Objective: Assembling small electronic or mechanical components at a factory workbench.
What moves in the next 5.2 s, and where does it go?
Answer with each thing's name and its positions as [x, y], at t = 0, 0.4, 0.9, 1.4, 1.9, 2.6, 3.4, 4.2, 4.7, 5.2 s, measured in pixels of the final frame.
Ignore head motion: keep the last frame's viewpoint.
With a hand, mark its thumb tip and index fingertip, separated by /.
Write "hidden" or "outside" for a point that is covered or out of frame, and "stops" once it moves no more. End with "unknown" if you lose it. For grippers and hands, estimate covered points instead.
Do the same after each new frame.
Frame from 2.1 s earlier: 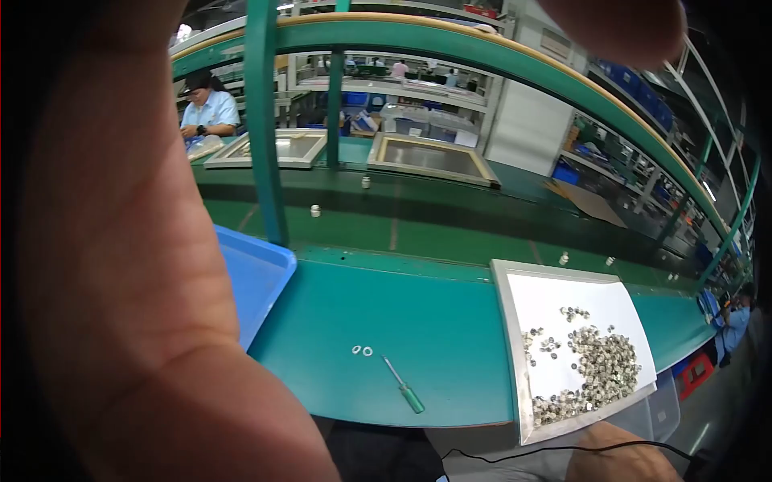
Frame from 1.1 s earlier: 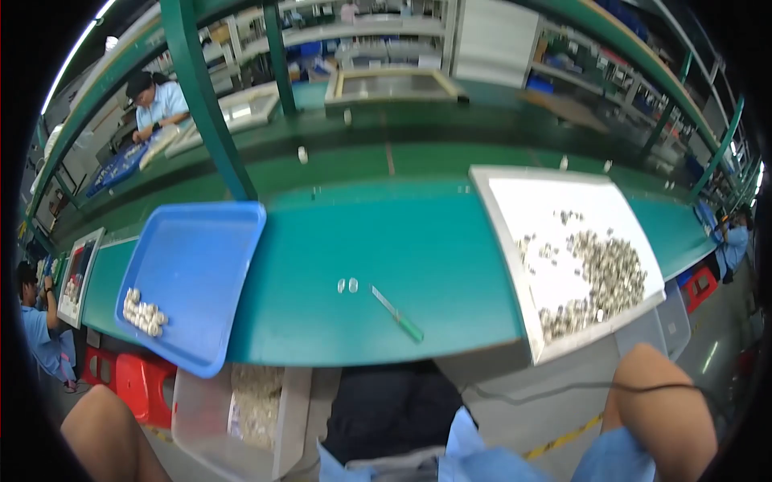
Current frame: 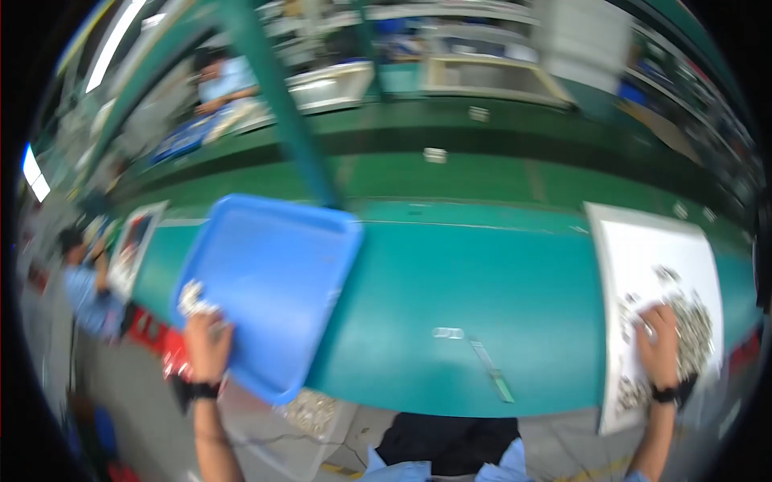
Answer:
white cylindrical socket housing: hidden [202, 309] [214, 334] [436, 358] [436, 355] [436, 355] [436, 355] [445, 363] hidden hidden
small metal and plastic insert: hidden [641, 317] [640, 323] [580, 403] [494, 428] [482, 419] [490, 395] [460, 368] stops
left hand: [227, 330]/[216, 318] [214, 326]/[216, 314] [228, 331]/[223, 322] [436, 368]/[443, 347] [480, 433]/[481, 412] [478, 426]/[489, 406] [440, 384]/[434, 364] [445, 374]/[442, 352] [445, 379]/[445, 360] [446, 378]/[444, 360]
right hand: [644, 331]/[646, 318] [644, 332]/[647, 326] [643, 337]/[646, 333] [579, 409]/[581, 394] [488, 428]/[478, 415] [490, 421]/[498, 411] [495, 396]/[496, 384] [467, 372]/[466, 359] [467, 370]/[459, 357] [472, 368]/[456, 358]

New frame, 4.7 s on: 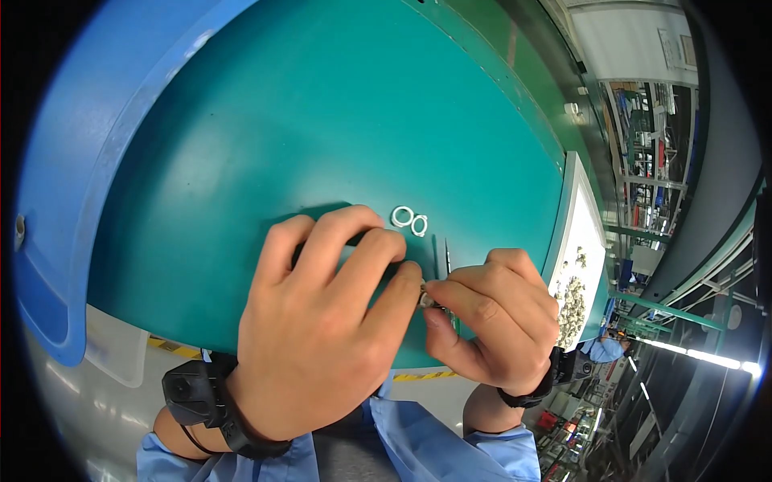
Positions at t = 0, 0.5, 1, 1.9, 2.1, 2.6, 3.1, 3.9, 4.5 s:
white cylindrical socket housing: hidden hidden hidden hidden [416, 306] [425, 405] [439, 400] [422, 425] [368, 370]
small metal and plastic insert: [427, 299] [424, 296] [426, 295] [415, 283] [419, 305] [425, 390] [446, 389] [414, 414] [362, 364]
left hand: [382, 305]/[398, 275] [383, 304]/[396, 275] [381, 304]/[394, 276] [381, 300]/[396, 268] [408, 316]/[410, 298] [429, 404]/[421, 397] [446, 404]/[438, 387] [417, 421]/[410, 403] [379, 380]/[378, 378]
right hand: [431, 302]/[439, 285] [435, 300]/[431, 282] [435, 319]/[430, 296] [425, 326]/[415, 305] [426, 336]/[424, 302] [424, 399]/[438, 383] [463, 404]/[474, 389] [421, 427]/[436, 411] [352, 383]/[367, 346]

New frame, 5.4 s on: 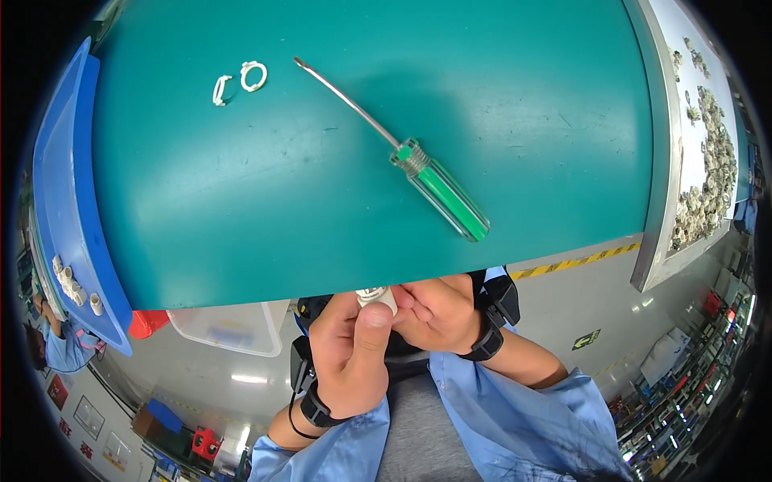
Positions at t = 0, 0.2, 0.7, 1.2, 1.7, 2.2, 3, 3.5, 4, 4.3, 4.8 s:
white cylindrical socket housing: [375, 299] [373, 302] [375, 305] [384, 312] [380, 325] [382, 329] hidden hidden hidden hidden hidden
small metal and plastic insert: [372, 292] [370, 304] [376, 307] [381, 318] [376, 333] [349, 346] [244, 391] hidden hidden hidden hidden
small metal and plastic insert: hidden hidden hidden hidden hidden hidden hidden hidden [715, 123] [732, 168] [591, 336]
small shiny metal disc cap: hidden hidden hidden hidden hidden hidden hidden hidden hidden [723, 172] [528, 334]
left hand: [371, 308]/[399, 303] [368, 320]/[394, 294] [373, 321]/[398, 302] [373, 330]/[402, 306] [376, 351]/[397, 318] [375, 344]/[395, 318] [266, 426]/[264, 356] unknown
right hand: [369, 311]/[374, 262] [365, 315]/[369, 276] [373, 298]/[377, 272] [379, 319]/[381, 291] [388, 311]/[383, 307] [382, 326]/[376, 316] [523, 439]/[532, 430] [682, 136]/[687, 116] [713, 136]/[720, 122] [729, 184]/[733, 150] [565, 359]/[619, 301]

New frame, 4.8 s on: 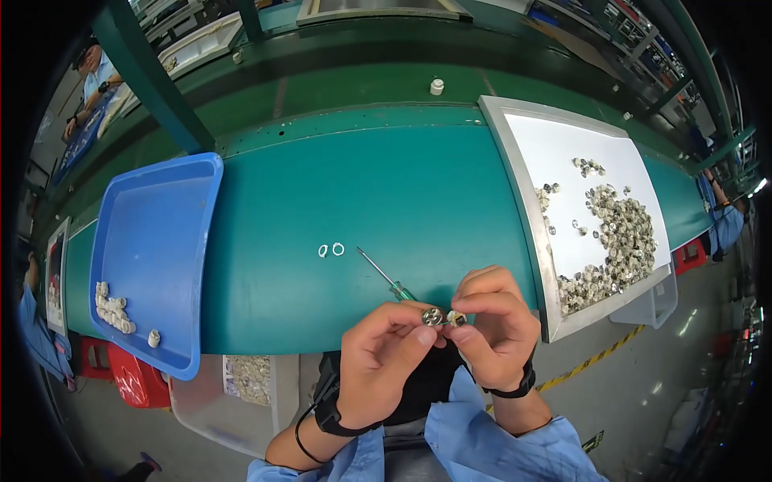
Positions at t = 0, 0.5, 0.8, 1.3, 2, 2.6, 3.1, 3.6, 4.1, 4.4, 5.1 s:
white cylindrical socket housing: [154, 339] [154, 339] [154, 339] [154, 339] [154, 339] [155, 332] [155, 326] [395, 369] [423, 366] [422, 361] [418, 353]
small metal and plastic insert: [456, 318] [432, 312] [423, 318] [408, 324] [410, 336] [425, 327] [409, 345] [415, 364] [433, 361] [430, 358] [428, 344]
small shiny metal disc cap: [432, 317] [410, 314] [409, 311] [407, 321] hidden hidden hidden hidden hidden hidden hidden
left hand: [424, 335]/[431, 318] [421, 333]/[417, 305] [415, 332]/[407, 308] [414, 335]/[395, 301] [412, 351]/[396, 319] [193, 347]/[182, 333] [161, 336]/[160, 326] [369, 359]/[389, 347] [410, 358]/[417, 349] [412, 358]/[417, 344] [416, 355]/[410, 336]
right hand: [452, 330]/[459, 304] [428, 324]/[435, 301] [419, 328]/[424, 309] [420, 329]/[418, 316] [419, 335]/[415, 323] [422, 331]/[426, 313] [412, 346]/[412, 332] [414, 370]/[418, 349] [431, 365]/[437, 349] [436, 360]/[439, 348] [428, 361]/[429, 334]

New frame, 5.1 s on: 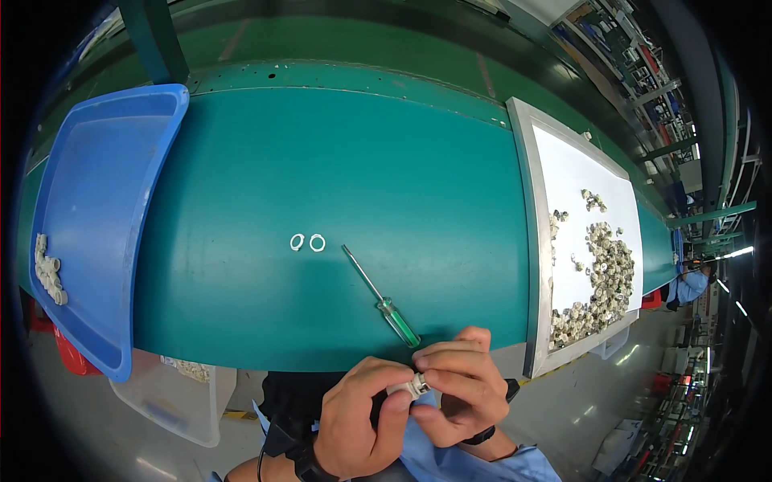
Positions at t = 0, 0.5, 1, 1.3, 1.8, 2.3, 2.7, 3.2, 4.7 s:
white cylindrical socket housing: [403, 389] [415, 401] [415, 399] [419, 400] [417, 400] [407, 388] [406, 389] [405, 386] [407, 410]
small metal and plastic insert: [420, 383] [431, 392] [426, 390] [427, 392] [427, 391] [416, 380] [411, 379] [413, 377] [414, 401]
left hand: [403, 393]/[398, 370] [422, 405]/[415, 380] [418, 402]/[413, 384] [421, 403]/[415, 386] [423, 404]/[410, 387] [410, 400]/[394, 377] [408, 394]/[400, 380] [412, 397]/[394, 376] [416, 409]/[405, 402]
right hand: [416, 401]/[423, 372] [432, 403]/[429, 382] [425, 399]/[428, 381] [426, 402]/[429, 384] [427, 398]/[430, 382] [417, 395]/[425, 369] [411, 392]/[423, 375] [419, 392]/[424, 372] [419, 405]/[420, 392]

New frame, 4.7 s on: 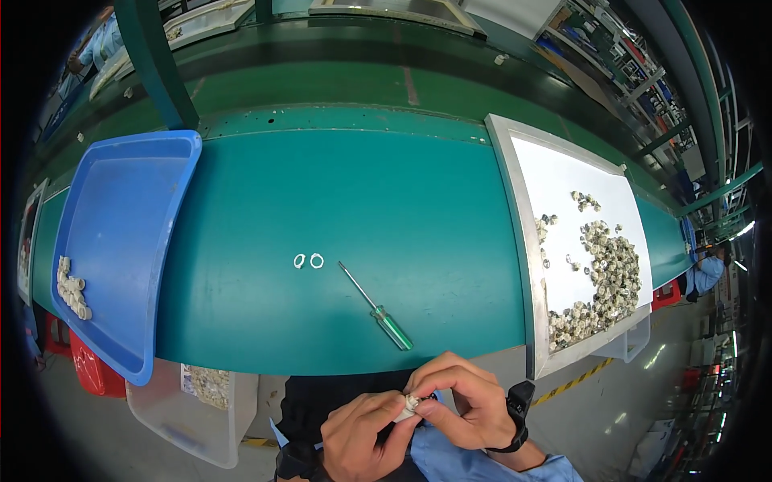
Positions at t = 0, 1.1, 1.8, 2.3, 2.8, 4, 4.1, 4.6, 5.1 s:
white cylindrical socket housing: [405, 411] [399, 405] [388, 413] [375, 395] [371, 391] [371, 396] [372, 397] [388, 400] [398, 407]
small metal and plastic insert: [413, 402] [407, 398] [387, 405] [374, 388] [370, 385] [369, 392] [371, 393] [387, 394] [397, 401]
left hand: [416, 411]/[401, 401] [411, 414]/[391, 393] [392, 424]/[399, 412] [382, 398]/[390, 395] [377, 396]/[384, 391] [376, 394]/[381, 391] [376, 396]/[386, 398] [373, 388]/[403, 404] [384, 398]/[408, 407]
right hand: [418, 406]/[418, 394] [425, 413]/[409, 389] [387, 421]/[390, 398] [375, 404]/[386, 384] [372, 402]/[378, 381] [369, 403]/[377, 381] [369, 407]/[378, 382] [371, 407]/[383, 379] [374, 411]/[393, 385]

